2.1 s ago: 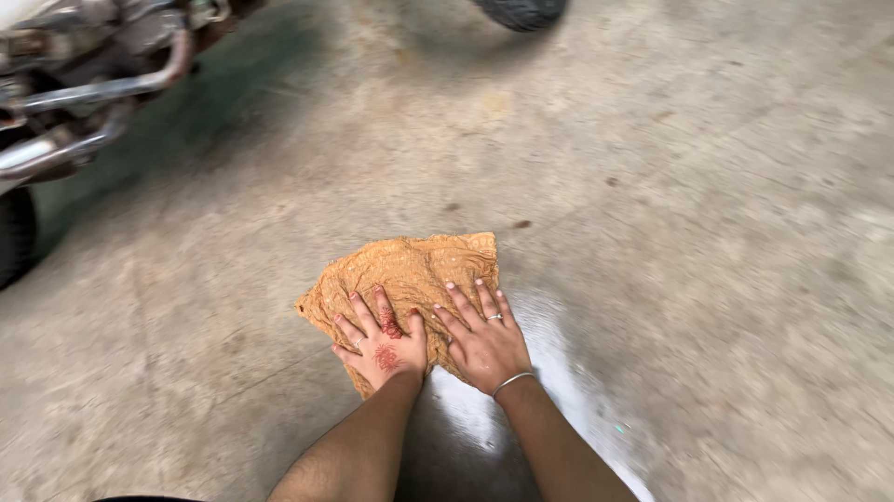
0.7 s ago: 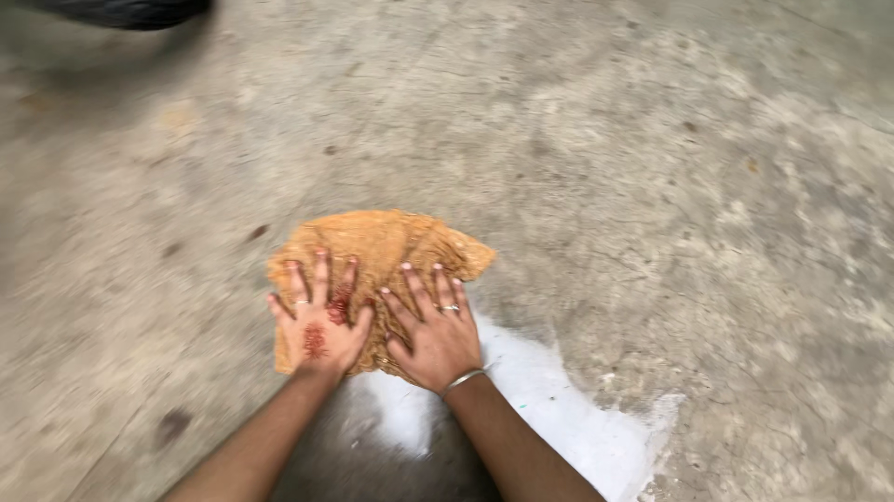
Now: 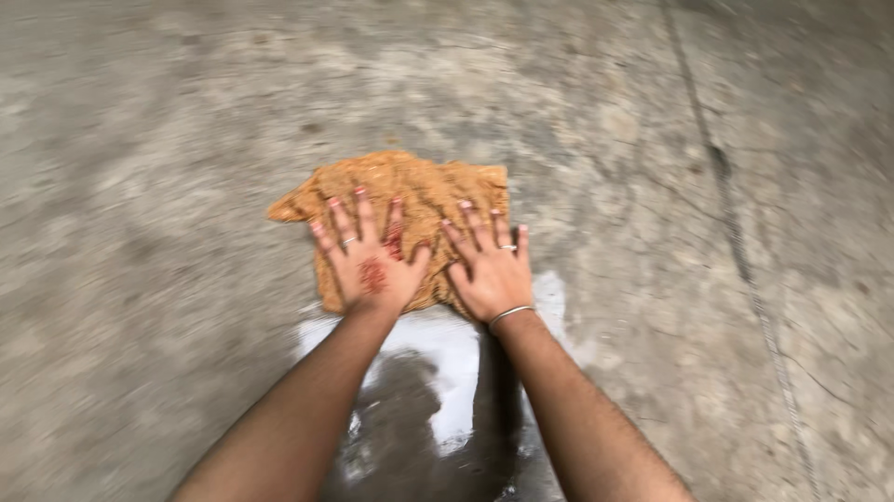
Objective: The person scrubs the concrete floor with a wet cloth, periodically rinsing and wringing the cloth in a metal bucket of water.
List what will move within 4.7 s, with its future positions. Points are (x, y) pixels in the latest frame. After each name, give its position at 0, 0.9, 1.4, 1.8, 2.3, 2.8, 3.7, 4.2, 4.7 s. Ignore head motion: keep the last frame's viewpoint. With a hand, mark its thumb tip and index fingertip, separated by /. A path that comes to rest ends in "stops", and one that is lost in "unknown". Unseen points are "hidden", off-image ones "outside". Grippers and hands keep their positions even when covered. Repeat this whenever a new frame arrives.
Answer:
orange cloth: (405, 220) (708, 346) (444, 297) (273, 337) (227, 476) (541, 456) (527, 481) (297, 426) (437, 310)
left hand: (427, 248)/(395, 198) (683, 376)/(690, 331) (423, 330)/(435, 280) (249, 370)/(245, 310) outside/(192, 468) outside/(527, 442) outside/(516, 463) (273, 460)/(279, 405) (430, 337)/(417, 289)
right hand: (453, 265)/(445, 221) (695, 404)/(715, 368) (438, 367)/(454, 315) (257, 441)/(272, 377) outside/(281, 500) outside/(592, 487) outside outside/(290, 454) (467, 360)/(459, 315)

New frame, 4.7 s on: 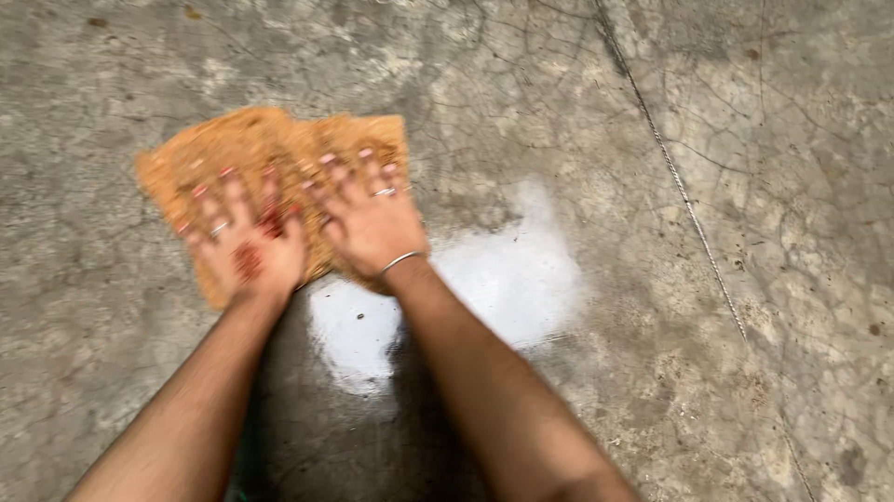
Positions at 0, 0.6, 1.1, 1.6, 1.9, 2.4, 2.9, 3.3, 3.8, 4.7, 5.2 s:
orange cloth: (286, 184) (630, 240) (630, 290) (450, 262) (348, 273) (62, 463) hidden outside hidden outside outside
left hand: (294, 215)/(268, 171) (626, 268)/(626, 220) (600, 331)/(612, 284) (452, 317)/(435, 265) (359, 349)/(325, 294) outside unknown
right hand: (328, 223)/(309, 182) (653, 285)/(654, 246) (610, 347)/(623, 308) (470, 314)/(460, 280) (367, 267)/(376, 258) outside/(55, 385) unknown

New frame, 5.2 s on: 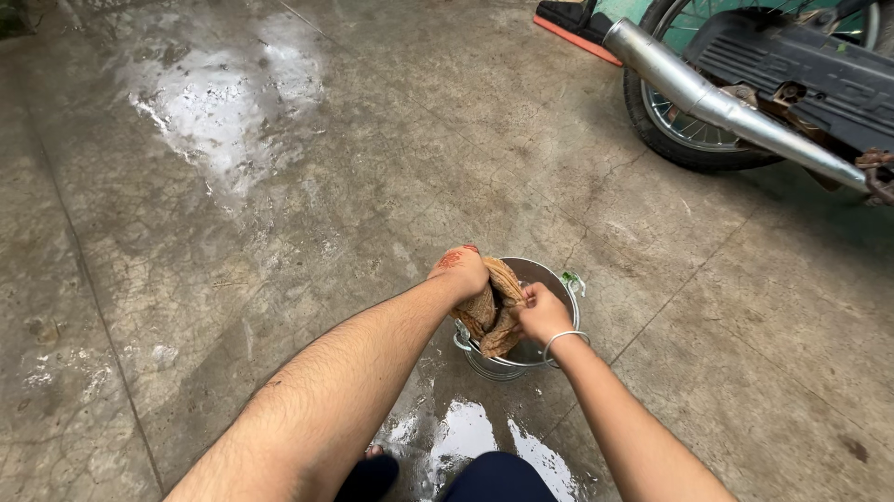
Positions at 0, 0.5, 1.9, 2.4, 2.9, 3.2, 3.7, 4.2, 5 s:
orange cloth: (494, 307) (500, 311) (516, 328) (533, 278) (556, 296) (554, 297) (536, 303) (533, 306) (529, 317)
left hand: (476, 270)/(470, 271) (494, 337)/(493, 333) (505, 302)/(494, 296) (516, 330)/(507, 233) (540, 298)/(544, 269) (552, 300)/(554, 273) (526, 329)/(512, 301) (535, 270)/(511, 275) (531, 271)/(519, 288)
right hand: (515, 308)/(521, 299) (523, 334)/(522, 332) (523, 310)/(515, 286) (550, 260)/(551, 246) (590, 280)/(545, 289) (560, 280)/(521, 279) (570, 294)/(547, 279) (570, 287)/(538, 277) (557, 297)/(533, 289)

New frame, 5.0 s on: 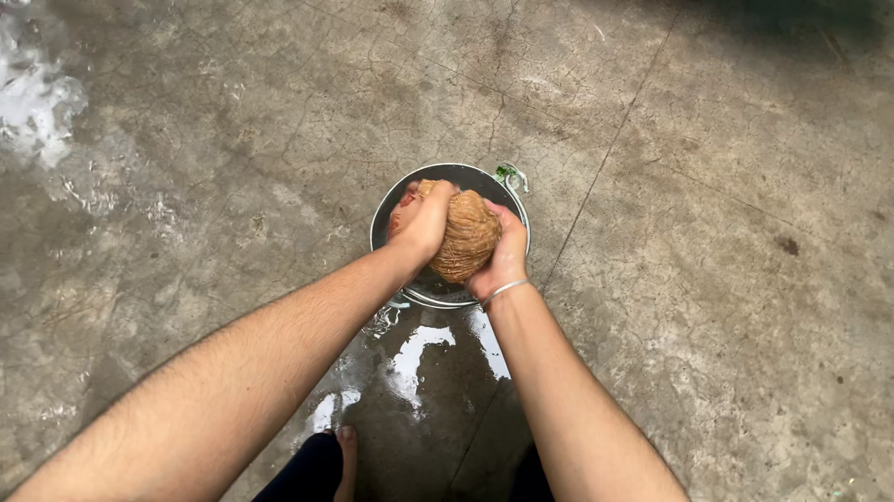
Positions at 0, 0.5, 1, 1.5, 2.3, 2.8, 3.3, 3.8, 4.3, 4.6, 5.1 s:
orange cloth: (462, 234) (478, 221) (481, 220) (467, 197) (496, 194) (492, 199) (464, 201) (461, 224) (465, 223) (474, 226) (479, 234)
left hand: (449, 181)/(440, 202) (477, 194)/(479, 185) (494, 252)/(501, 207) (478, 302)/(498, 281) (493, 165)/(470, 151) (499, 216)/(494, 172) (494, 273)/(500, 252) (490, 293)/(487, 281) (485, 304)/(487, 284) (497, 302)/(494, 282) (509, 296)/(500, 278)
right hand: (488, 201)/(457, 200) (522, 193)/(462, 193) (466, 169)/(434, 166) (454, 205)/(433, 190) (523, 168)/(533, 169) (532, 167)/(473, 156) (455, 183)/(423, 198) (450, 210)/(446, 219) (452, 209)/(440, 218) (448, 195)/(413, 196) (440, 217)/(428, 212)

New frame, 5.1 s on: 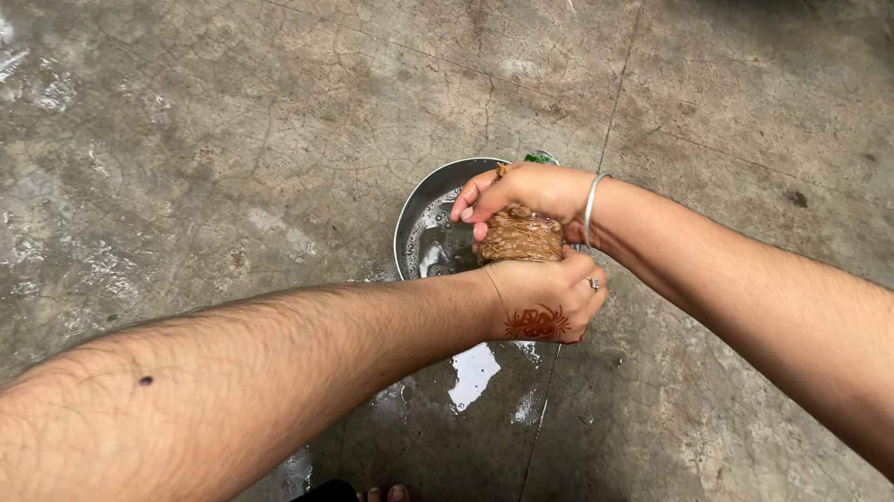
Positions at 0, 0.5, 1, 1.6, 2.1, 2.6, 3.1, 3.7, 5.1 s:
orange cloth: (521, 236) (517, 243) (564, 227) (617, 249) (615, 320) (516, 296) (492, 259) (470, 155) (489, 192)
metal bucket: (475, 240) (475, 240) (475, 240) (475, 240) (482, 238) (413, 197) (212, 121) outside (39, 105)
left hand: (564, 300)/(551, 282) (558, 310)/(546, 295) (592, 316)/(596, 290) (569, 338)/(648, 320) (516, 305)/(516, 302) (439, 270)/(443, 264) (271, 157)/(272, 152) (31, 114)/outside (479, 237)/(454, 204)
right hand: (474, 222)/(457, 218) (477, 226)/(470, 222) (547, 168)/(533, 190) (584, 187)/(582, 210) (558, 246)/(562, 262) (489, 206)/(487, 229) (509, 168)/(490, 205) (546, 106)/(491, 124) (516, 191)/(532, 169)

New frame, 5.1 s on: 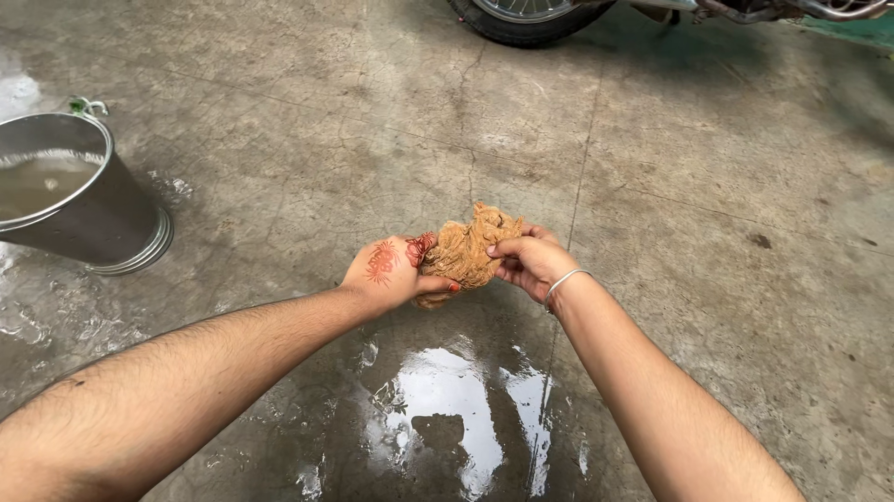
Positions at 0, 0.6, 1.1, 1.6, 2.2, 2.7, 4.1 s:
orange cloth: (468, 250) (485, 279) (485, 271) (474, 292) (481, 273) (530, 253) (653, 234)
left hand: (457, 288)/(437, 261) (467, 269)/(438, 246) (474, 227)/(447, 246) (487, 239)/(466, 254) (425, 236)/(428, 231) (529, 230)/(532, 214) (659, 177)/(656, 161)
right hand: (492, 247)/(506, 228) (543, 261)/(535, 234) (560, 245)/(560, 232) (493, 260)/(501, 263) (540, 241)/(535, 241) (603, 196)/(587, 189) (768, 210)/(804, 189)

